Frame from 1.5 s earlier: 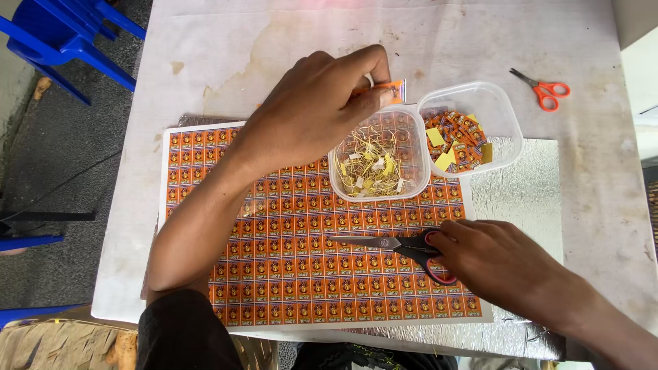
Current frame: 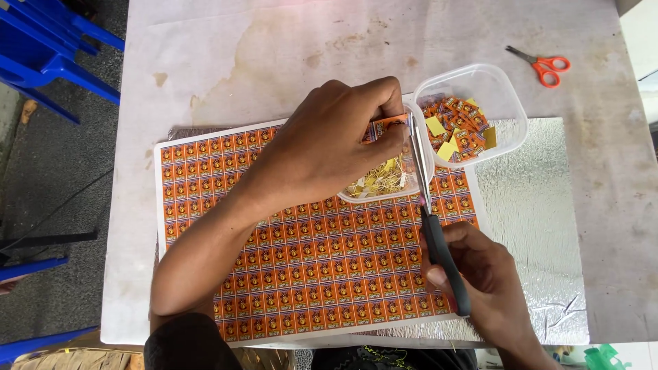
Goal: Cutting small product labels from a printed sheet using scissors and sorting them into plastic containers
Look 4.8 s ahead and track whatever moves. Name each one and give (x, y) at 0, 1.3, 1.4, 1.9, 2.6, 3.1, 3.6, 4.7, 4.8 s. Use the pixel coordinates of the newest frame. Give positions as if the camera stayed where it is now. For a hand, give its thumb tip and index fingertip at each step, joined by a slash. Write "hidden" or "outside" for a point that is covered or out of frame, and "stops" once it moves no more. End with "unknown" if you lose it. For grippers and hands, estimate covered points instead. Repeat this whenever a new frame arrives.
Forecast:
strip of orange labels: (389, 125) (396, 131) (396, 132) (397, 133) (396, 134) (398, 132) (398, 136) (401, 146) (401, 146)
left hand: (401, 128)/(383, 131) (405, 138)/(390, 140) (406, 138)/(389, 141) (405, 145)/(394, 141) (406, 142)/(390, 143) (409, 131)/(396, 144) (411, 139)/(393, 146) (412, 147)/(396, 156) (412, 144)/(393, 154)

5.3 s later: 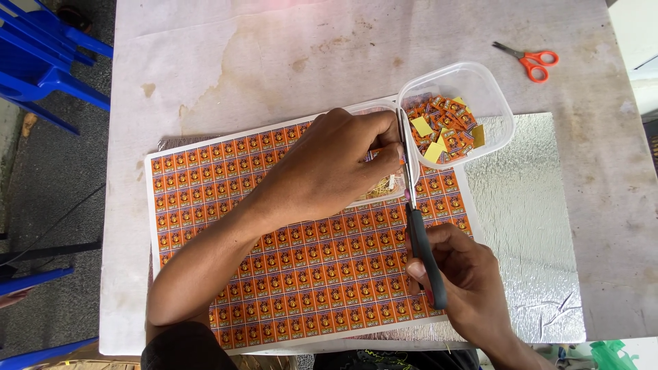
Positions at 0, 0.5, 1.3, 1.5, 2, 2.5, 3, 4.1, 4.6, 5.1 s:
large black-handled scissors: (413, 209) (413, 207) (408, 215) (413, 215) (450, 210) stops
strip of orange labels: (382, 153) (382, 153) (363, 120) (374, 129) (421, 128) (428, 143) stops
left hand: (394, 150)/(370, 164) (394, 151)/(370, 166) (361, 128)/(352, 136) (375, 136)/(358, 142) (420, 132)/(401, 148) (432, 148)/(420, 156) (430, 151)/(415, 160) (429, 152)/(417, 159) (430, 150)/(413, 159) (431, 150)/(412, 162)
right hand: (409, 264)/(414, 256) (409, 263)/(414, 254) (414, 277)/(412, 258) (411, 272)/(413, 258) (449, 263)/(447, 256) (449, 258)/(454, 253) (452, 262)/(450, 255) stops

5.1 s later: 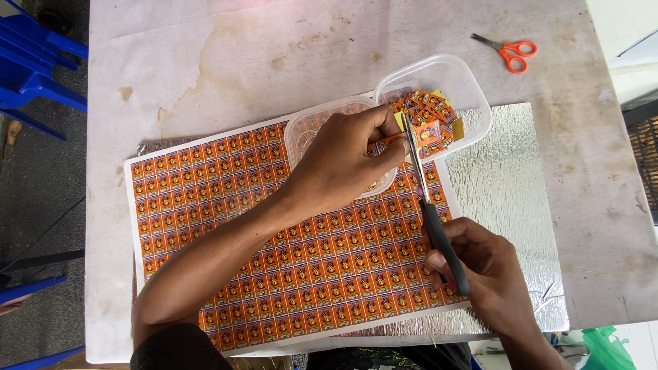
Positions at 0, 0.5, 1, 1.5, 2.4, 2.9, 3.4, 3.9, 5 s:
large black-handled scissors: (427, 202) (428, 204) (427, 203) (428, 202) (430, 200) (438, 192) (414, 213) (409, 210) (407, 200)
strip of orange labels: (403, 140) (406, 144) (406, 145) (409, 149) (415, 153) (396, 141) (368, 124) (361, 129) (366, 132)
left hand: (404, 145)/(386, 158) (404, 144)/(392, 158) (405, 146)/(394, 158) (407, 150)/(397, 162) (414, 154)/(398, 166) (403, 136)/(401, 151) (369, 130)/(362, 139) (370, 133)/(359, 138) (381, 133)/(369, 138)
right hand: (427, 255)/(431, 253) (432, 260)/(430, 248) (428, 257)/(431, 252) (429, 257)/(430, 251) (430, 254)/(429, 249) (432, 243)/(437, 240) (411, 271)/(418, 254) (415, 267)/(408, 252) (409, 259)/(403, 245)

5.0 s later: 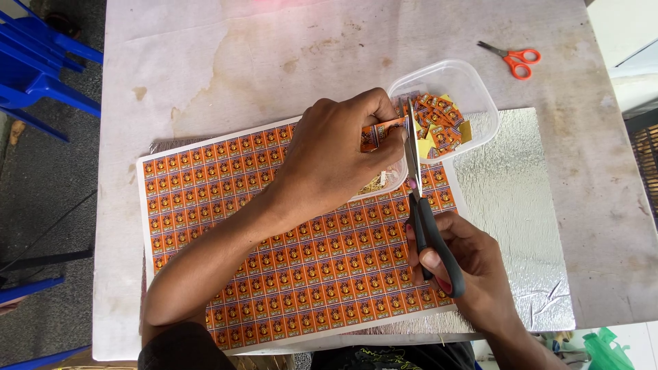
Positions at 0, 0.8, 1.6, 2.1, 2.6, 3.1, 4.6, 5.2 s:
large black-handled scissors: (419, 197) (419, 197) (419, 197) (425, 196) (426, 197) (427, 196) (405, 201) (461, 161)
strip of orange labels: (383, 129) (385, 130) (385, 130) (390, 139) (394, 141) (395, 143) (302, 73) (406, 99)
left hand: (399, 131)/(387, 135) (399, 134)/(386, 139) (401, 131)/(390, 140) (408, 141)/(389, 148) (411, 146)/(392, 155) (413, 146)/(393, 157) (308, 81)/(267, 99) (403, 114)/(389, 133)
right hand: (422, 254)/(415, 242) (419, 255)/(416, 244) (418, 253)/(418, 246) (421, 255)/(421, 245) (425, 254)/(424, 243) (425, 253)/(426, 242) (429, 245)/(443, 204) (458, 215)/(457, 199)

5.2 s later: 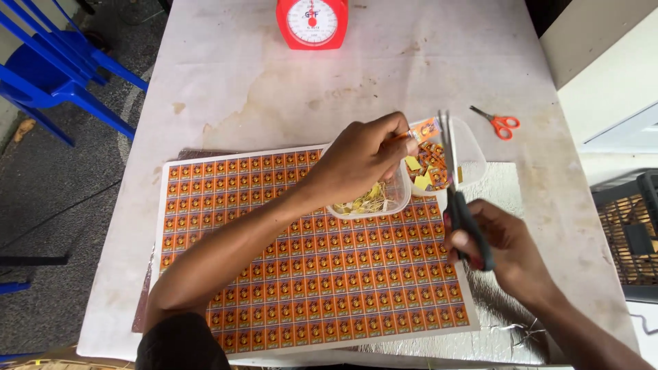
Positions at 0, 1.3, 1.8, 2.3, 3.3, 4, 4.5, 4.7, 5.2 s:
large black-handled scissors: (454, 193) (439, 221) stops
strip of orange labels: (416, 134) (421, 157) stops
left hand: (414, 144)/(400, 159) (421, 165)/(404, 170) (420, 167)/(407, 174) stops
right hand: (450, 238)/(449, 226) (438, 264)/(447, 255) (442, 259)/(449, 252) stops

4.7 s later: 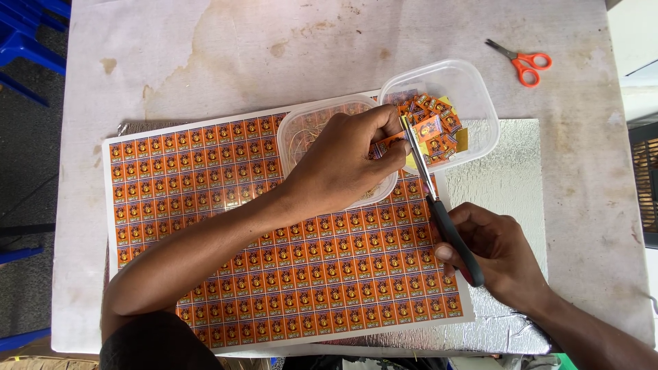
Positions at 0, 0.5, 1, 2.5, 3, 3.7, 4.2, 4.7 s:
large black-handled scissors: (436, 200) (437, 201) (437, 202) (435, 202) (434, 202) (430, 200) (430, 201) (456, 187)
strip of orange labels: (406, 135) (406, 135) (406, 136) (408, 141) (408, 142) (407, 143) (409, 145) (385, 119)
left hand: (404, 146)/(389, 156) (402, 146)/(386, 156) (403, 142)/(383, 159) (408, 147)/(393, 165) (410, 148)/(398, 165) (407, 149)/(400, 168) (412, 153)/(401, 169) (400, 122)/(391, 138)
right hand: (435, 251)/(442, 242) (435, 253)/(442, 241) (436, 253)/(445, 244) (432, 253)/(444, 247) (431, 253)/(444, 246) (428, 255)/(440, 245) (426, 251)/(440, 246) (452, 239)/(450, 225)

